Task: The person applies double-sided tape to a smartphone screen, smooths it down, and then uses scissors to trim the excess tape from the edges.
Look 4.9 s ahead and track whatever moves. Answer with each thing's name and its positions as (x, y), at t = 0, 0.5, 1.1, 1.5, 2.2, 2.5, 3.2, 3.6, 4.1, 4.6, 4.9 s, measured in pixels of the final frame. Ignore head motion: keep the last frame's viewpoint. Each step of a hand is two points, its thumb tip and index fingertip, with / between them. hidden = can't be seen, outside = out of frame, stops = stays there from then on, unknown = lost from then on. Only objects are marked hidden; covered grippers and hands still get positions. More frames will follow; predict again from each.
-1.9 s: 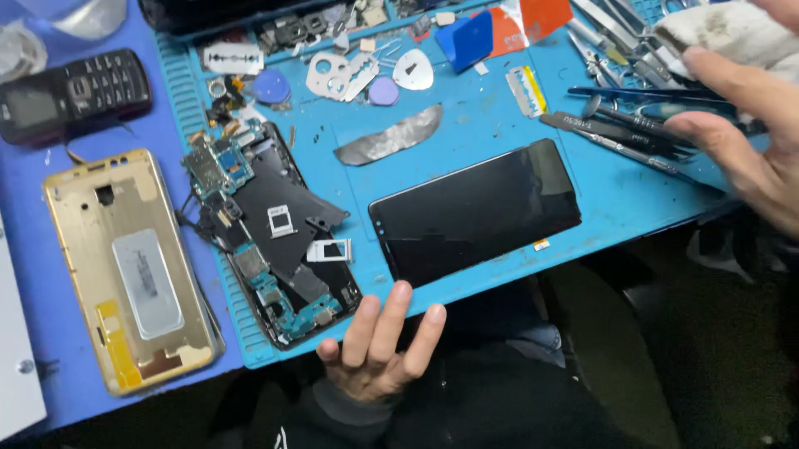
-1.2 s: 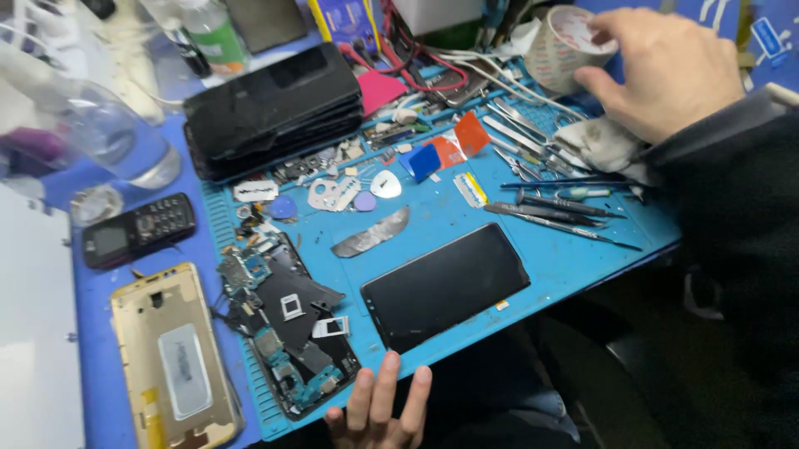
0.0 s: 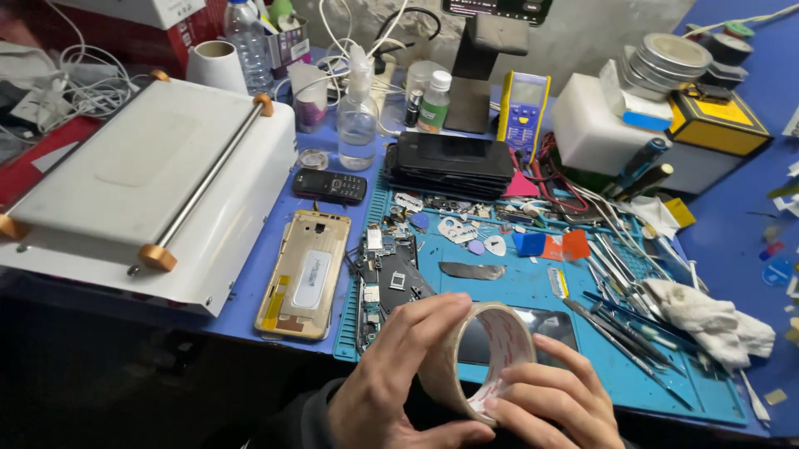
roll of clear tape: (481, 359) (502, 345) (492, 337) (490, 320) (491, 310) (491, 310) (493, 311) (496, 319) (504, 319) (507, 325) (505, 328)
left hand: (489, 434)/(465, 306) (487, 391)/(471, 311) (480, 383)/(455, 309) (478, 368)/(442, 303) (468, 354)/(446, 294) (465, 355)/(442, 289) (462, 353)/(431, 270) (462, 357)/(444, 312) (471, 357)/(460, 298) (445, 326)/(447, 311) (439, 324)/(442, 308)
right hand: (492, 422)/(487, 404) (514, 410)/(514, 388) (522, 404)/(522, 387) (512, 395)/(517, 365) (513, 359)/(516, 356) (513, 359)/(516, 355) (509, 377)/(509, 363) (509, 377)/(505, 358) (514, 382)/(509, 360) (524, 387)/(516, 367) (520, 394)/(515, 375)

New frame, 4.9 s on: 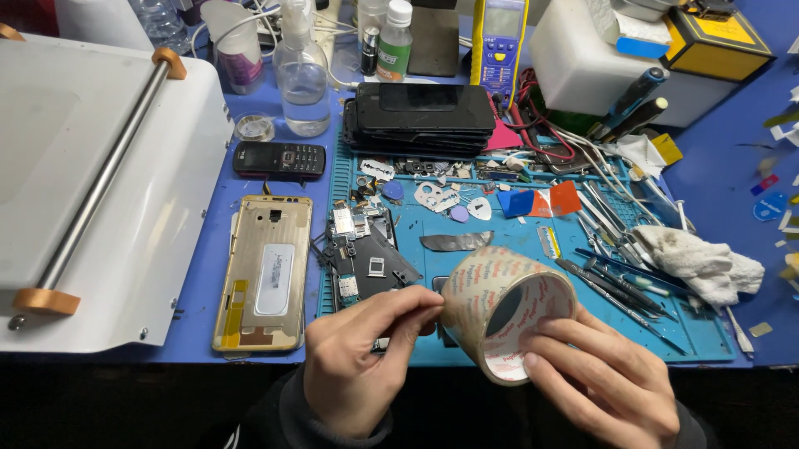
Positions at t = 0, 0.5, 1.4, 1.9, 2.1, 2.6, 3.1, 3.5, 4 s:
roll of clear tape: (508, 313) (492, 314) (488, 306) (480, 308) (492, 300) (492, 291) (505, 287) (466, 317) (528, 345)
left hand: (432, 317)/(434, 299) (417, 300)/(418, 298) (429, 311)/(420, 297) (419, 302)/(410, 296) (421, 310)/(415, 305) (431, 316)/(425, 309) (442, 330)/(411, 304) (427, 309)/(393, 309) (450, 334)/(439, 332)
right hand: (527, 382)/(521, 363) (516, 381)/(504, 363) (517, 393)/(507, 357) (503, 368)/(497, 357) (517, 380)/(508, 353) (537, 335)/(526, 331) (525, 358)/(517, 329) (496, 374)/(492, 349) (526, 414)/(553, 416)

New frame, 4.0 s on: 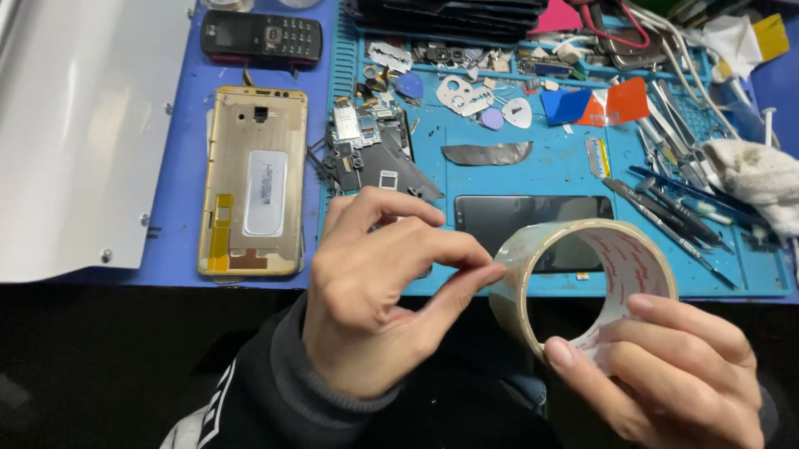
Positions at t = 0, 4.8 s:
roll of clear tape: (582, 287) (711, 260)
left hand: (490, 271)/(480, 271) (480, 235)/(466, 229)
right hand: (554, 349)/(588, 358) (701, 311)/(657, 269)

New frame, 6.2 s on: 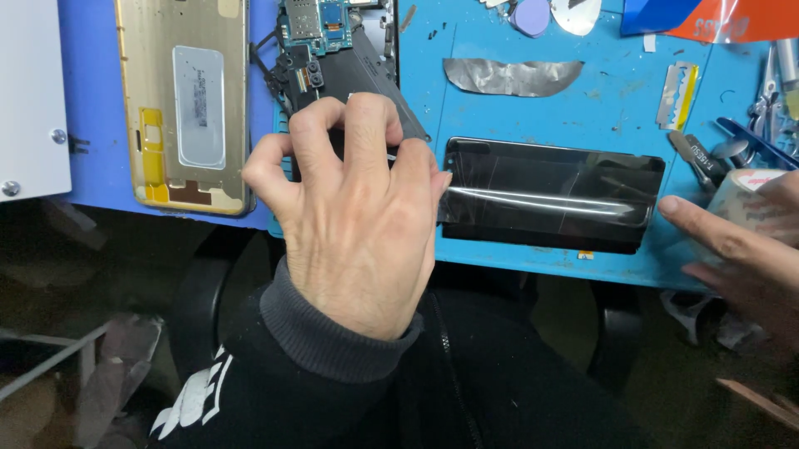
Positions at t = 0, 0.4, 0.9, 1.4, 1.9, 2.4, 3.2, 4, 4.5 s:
roll of clear tape: (749, 210) (742, 207) (735, 209) (737, 210) (734, 208) (732, 206) (727, 206) (722, 204) (719, 201)
right hand: (686, 271)/(661, 216) (675, 244)/(668, 207) (688, 279)/(643, 225) (673, 258)/(657, 202) (672, 261)/(646, 214) (690, 261)/(650, 199) (686, 257)/(649, 195) (682, 252)/(647, 197) (674, 245)/(647, 188)

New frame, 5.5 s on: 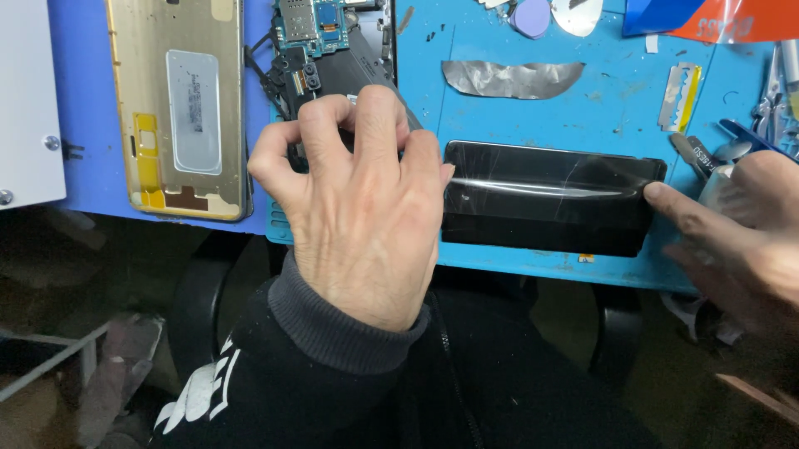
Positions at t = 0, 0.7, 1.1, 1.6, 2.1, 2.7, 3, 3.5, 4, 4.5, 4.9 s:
left hand: (435, 162)/(419, 161) (418, 157)/(414, 162) (409, 155)/(412, 170) (404, 155)/(410, 175) (393, 152)/(404, 178) (595, 302)/(566, 164) (568, 284)/(527, 143) (565, 271)/(474, 130) (606, 306)/(561, 126) (667, 317)/(608, 139) (606, 301)/(552, 125)
right hand: (668, 211)/(681, 196) (682, 232)/(652, 176) (681, 232)/(659, 183) (690, 226)/(664, 178) (666, 211)/(688, 202) (700, 232)/(663, 177) (699, 235)/(662, 179) (685, 220)/(687, 183) (702, 241)/(665, 180) (703, 240)/(666, 178) (712, 229)/(671, 177)

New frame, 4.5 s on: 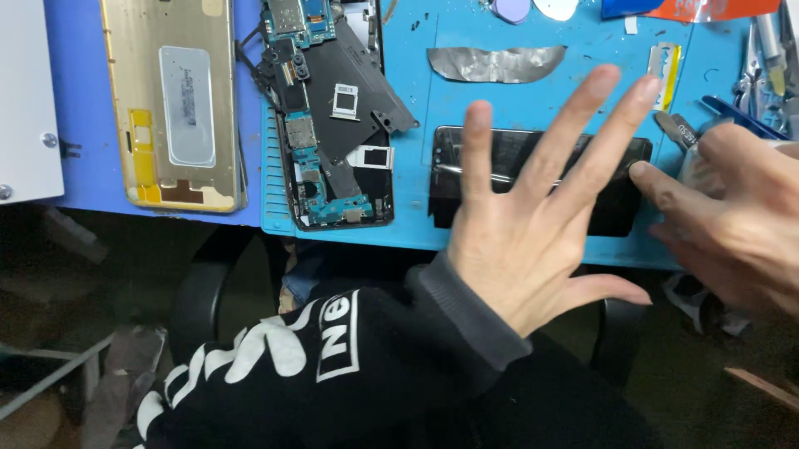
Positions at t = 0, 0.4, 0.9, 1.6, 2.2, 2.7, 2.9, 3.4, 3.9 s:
roll of clear tape: (712, 177) (717, 178) (721, 178) (735, 188) (750, 188) (750, 188) (749, 217) (730, 208) (723, 215)
left hand: (651, 297)/(579, 126) (587, 282)/(522, 114) (686, 296)/(630, 126) (690, 310)/(620, 162) (694, 311)/(654, 136) (620, 240)/(658, 149) (594, 240)/(646, 171) (606, 219)/(635, 160) (607, 185)/(623, 158)
right hand: (682, 222)/(642, 163) (690, 211)/(646, 162) (687, 212)/(646, 161) (709, 243)/(716, 123) (734, 233)/(743, 113) (749, 224)/(774, 121) (745, 269)/(765, 142) (719, 239)/(735, 124) (703, 237)/(711, 151)

